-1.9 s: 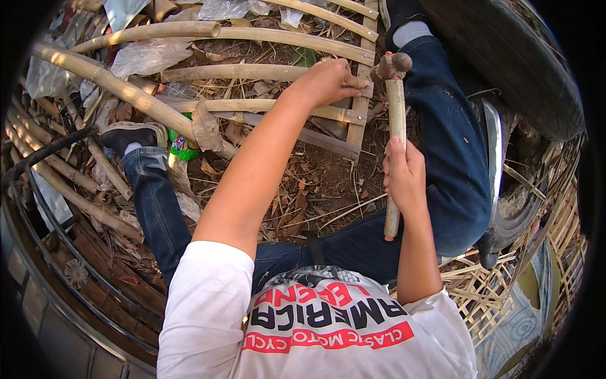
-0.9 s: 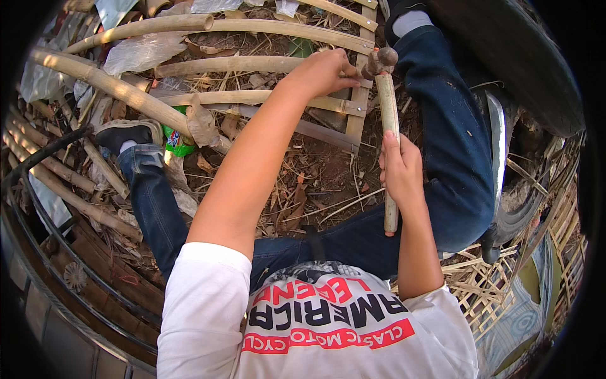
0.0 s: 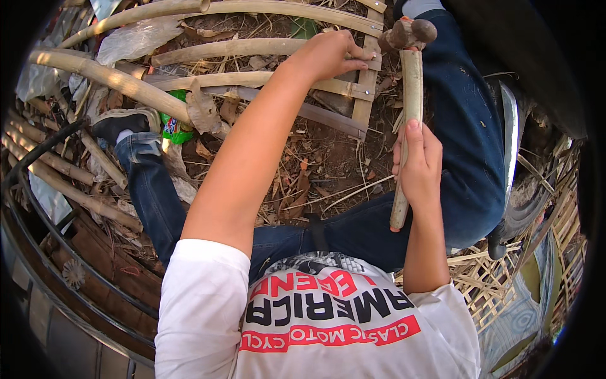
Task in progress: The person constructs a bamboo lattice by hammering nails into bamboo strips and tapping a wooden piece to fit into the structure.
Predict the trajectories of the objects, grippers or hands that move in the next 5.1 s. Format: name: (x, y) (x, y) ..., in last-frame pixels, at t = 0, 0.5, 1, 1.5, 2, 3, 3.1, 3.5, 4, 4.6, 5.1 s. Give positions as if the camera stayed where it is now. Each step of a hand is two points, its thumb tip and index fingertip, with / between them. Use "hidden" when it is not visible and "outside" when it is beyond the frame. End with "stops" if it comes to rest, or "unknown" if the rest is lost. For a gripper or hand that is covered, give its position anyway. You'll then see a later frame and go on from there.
hammer with pale wooden handle: (413, 117) (422, 114) (402, 114) (418, 115) (405, 115) (405, 115) (420, 113) (432, 111) (417, 112) (413, 118) (416, 113)
right hand: (410, 117)/(398, 141) (413, 113)/(404, 136) (402, 114)/(394, 136) (414, 117)/(400, 141) (411, 114)/(401, 141) (408, 112)/(399, 137) (420, 112)/(406, 139) (421, 112)/(407, 135) (416, 114)/(404, 138) (413, 119)/(401, 142) (409, 116)/(402, 140)

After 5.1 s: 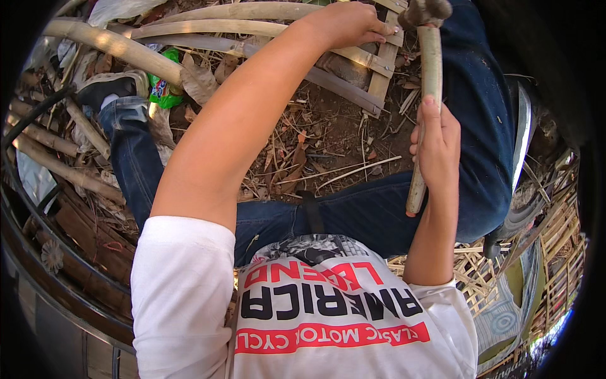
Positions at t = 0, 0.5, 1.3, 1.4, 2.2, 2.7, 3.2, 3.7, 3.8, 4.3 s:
hammer with pale wooden handle: (432, 95) (445, 107) (434, 104) (435, 105) (434, 101) (428, 98) (425, 93) (434, 88) (452, 85) (454, 86)
left hand: (381, 40)/(386, 36) (381, 40)/(391, 33) (364, 36)/(390, 24) (363, 36)/(391, 24) (376, 33)/(364, 22) (381, 34)/(368, 24) (382, 36)/(372, 23) (382, 50)/(370, 21) (382, 55)/(367, 20) (387, 82)/(367, 19)
right hand: (426, 96)/(413, 121) (444, 104)/(429, 132) (434, 102)/(421, 127) (435, 102)/(422, 128) (428, 97)/(419, 119) (426, 94)/(416, 120) (425, 88)/(415, 115) (438, 84)/(424, 113) (451, 83)/(432, 113) (446, 86)/(428, 114)

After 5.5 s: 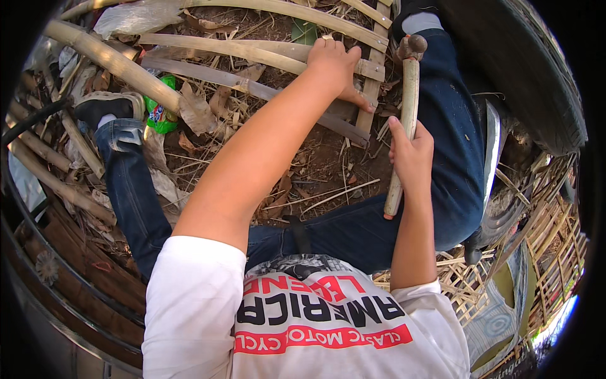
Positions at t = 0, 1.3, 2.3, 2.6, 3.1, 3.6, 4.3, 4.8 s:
hammer with pale wooden handle: (408, 118) (378, 117) (377, 83) (383, 90) (387, 132) (378, 129) (388, 132) (403, 121)
flat bamboo strip: (277, 49) (268, 54) (265, 55) (255, 54) (258, 52) (255, 49) (264, 51) (269, 50)
left hand: (365, 115)/(347, 56) (349, 121)/(343, 51) (345, 71)/(322, 63) (346, 76)/(315, 61) (343, 77)/(308, 62) (342, 77)/(307, 63) (356, 118)/(339, 61) (348, 123)/(340, 61)
right hand: (392, 117)/(392, 131) (359, 127)/(362, 112) (362, 77)/(367, 85) (372, 84)/(374, 96) (379, 128)/(371, 150) (372, 129)/(368, 148) (384, 126)/(377, 147) (397, 119)/(395, 145)

